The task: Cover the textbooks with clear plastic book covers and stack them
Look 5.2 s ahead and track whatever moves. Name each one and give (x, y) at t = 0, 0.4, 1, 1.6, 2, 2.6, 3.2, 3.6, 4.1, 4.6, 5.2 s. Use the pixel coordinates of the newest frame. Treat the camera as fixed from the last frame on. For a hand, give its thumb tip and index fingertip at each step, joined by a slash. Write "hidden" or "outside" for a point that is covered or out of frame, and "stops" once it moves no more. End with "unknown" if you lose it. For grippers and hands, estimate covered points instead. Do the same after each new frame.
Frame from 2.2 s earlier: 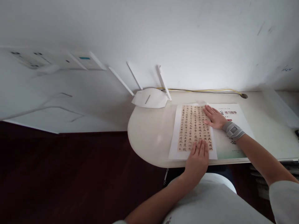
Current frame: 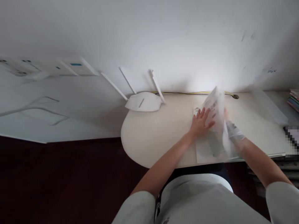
white and green calligraphy textbook: (214, 132) (218, 133) (222, 134) (202, 136) (202, 137) (204, 135) (203, 134) stops
clear plastic book cover: (215, 129) (218, 131) (223, 134) (203, 136) (203, 135) (204, 135) (203, 134) (204, 135) (202, 134) stops
left hand: (213, 116)/(208, 112) (224, 130)/(220, 114) (210, 115)/(207, 107) (175, 119)/(172, 121) (179, 113)/(178, 115) (175, 113)/(177, 111) (216, 154)/(214, 136) (199, 137)/(198, 126) (174, 115)/(174, 116) (174, 110)/(173, 103) (176, 112)/(175, 114)

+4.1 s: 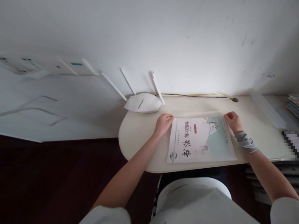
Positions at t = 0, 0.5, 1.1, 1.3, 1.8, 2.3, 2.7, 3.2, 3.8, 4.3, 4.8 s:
left hand: (174, 117)/(174, 118) (174, 112)/(172, 106) (176, 115)/(175, 116) (177, 116)/(178, 117) (184, 116)/(185, 116) (194, 115)/(195, 118) (179, 112)/(177, 117) (175, 114)/(175, 116) (175, 115)/(174, 116) (177, 117)/(177, 119) (176, 116)/(176, 119)
right hand: (225, 115)/(225, 116) (230, 112)/(230, 110) (228, 114)/(230, 117) (224, 114)/(227, 117) (216, 115)/(215, 112) (210, 116)/(208, 118) (223, 115)/(226, 121) (225, 115)/(226, 117) (225, 117)/(225, 118) (225, 117)/(224, 118) (223, 116)/(222, 117)

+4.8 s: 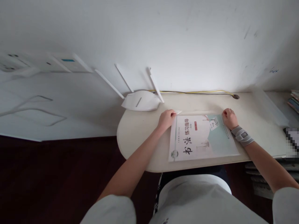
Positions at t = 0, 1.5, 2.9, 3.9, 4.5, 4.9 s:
left hand: (175, 115)/(176, 117) (175, 116)/(174, 115) (199, 113)/(199, 114) (198, 111)/(199, 115) (200, 111)/(200, 115) (194, 113)/(193, 117)

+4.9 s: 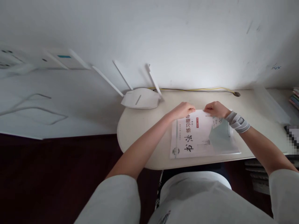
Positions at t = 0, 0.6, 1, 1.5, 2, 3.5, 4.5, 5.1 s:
white and green calligraphy textbook: (204, 133) (205, 133) (206, 133) (205, 133) (205, 132) (203, 144) (202, 106) (201, 105)
clear plastic book cover: (204, 133) (206, 133) (206, 133) (205, 133) (206, 132) (203, 144) (202, 106) (202, 105)
left hand: (195, 111)/(194, 115) (178, 112)/(174, 117) (195, 116)/(197, 111) (195, 118)/(194, 111) (188, 118)/(184, 110) (190, 116)/(186, 120) unknown
right hand: (206, 110)/(206, 114) (209, 110)/(214, 113) (211, 111)/(210, 109) (207, 122)/(206, 112) (218, 119)/(219, 110) (218, 122)/(217, 121) (208, 102)/(212, 94) (207, 100)/(210, 93)

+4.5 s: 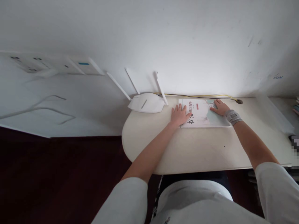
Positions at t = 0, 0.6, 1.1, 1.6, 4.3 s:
white and green calligraphy textbook: (204, 113) (203, 111) (199, 121) (180, 147) (146, 129)
clear plastic book cover: (204, 113) (204, 112) (200, 121) (178, 149) (146, 130)
right hand: (210, 108)/(214, 101) (209, 107)/(213, 100) (211, 114)/(216, 113) (202, 147)/(200, 138) (181, 142)/(172, 132)

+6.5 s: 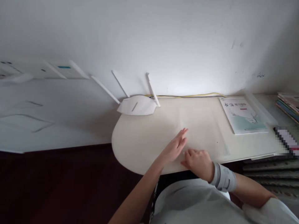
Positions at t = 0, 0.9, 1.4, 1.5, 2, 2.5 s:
clear plastic book cover: (202, 131) (198, 130) (181, 133) (180, 137) (185, 134) (185, 134)
left hand: (186, 139)/(188, 130) (206, 156)/(198, 136) (143, 159)/(138, 151) (140, 161)/(133, 152) (194, 159)/(193, 143) (192, 156)/(192, 142)
right hand: (184, 162)/(188, 161) (203, 163)/(202, 139) (209, 152)/(209, 140) (209, 152)/(209, 141) (209, 153)/(208, 141) (277, 117)/(280, 114)

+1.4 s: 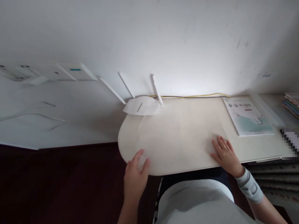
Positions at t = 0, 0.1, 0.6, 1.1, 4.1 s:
left hand: (147, 159)/(143, 151) (144, 161)/(138, 152) (197, 160)/(196, 144) (195, 157)/(195, 143) unknown
right hand: (212, 153)/(212, 141) (212, 154)/(213, 142) (212, 154)/(212, 142) (284, 119)/(286, 115) (185, 154)/(187, 140)

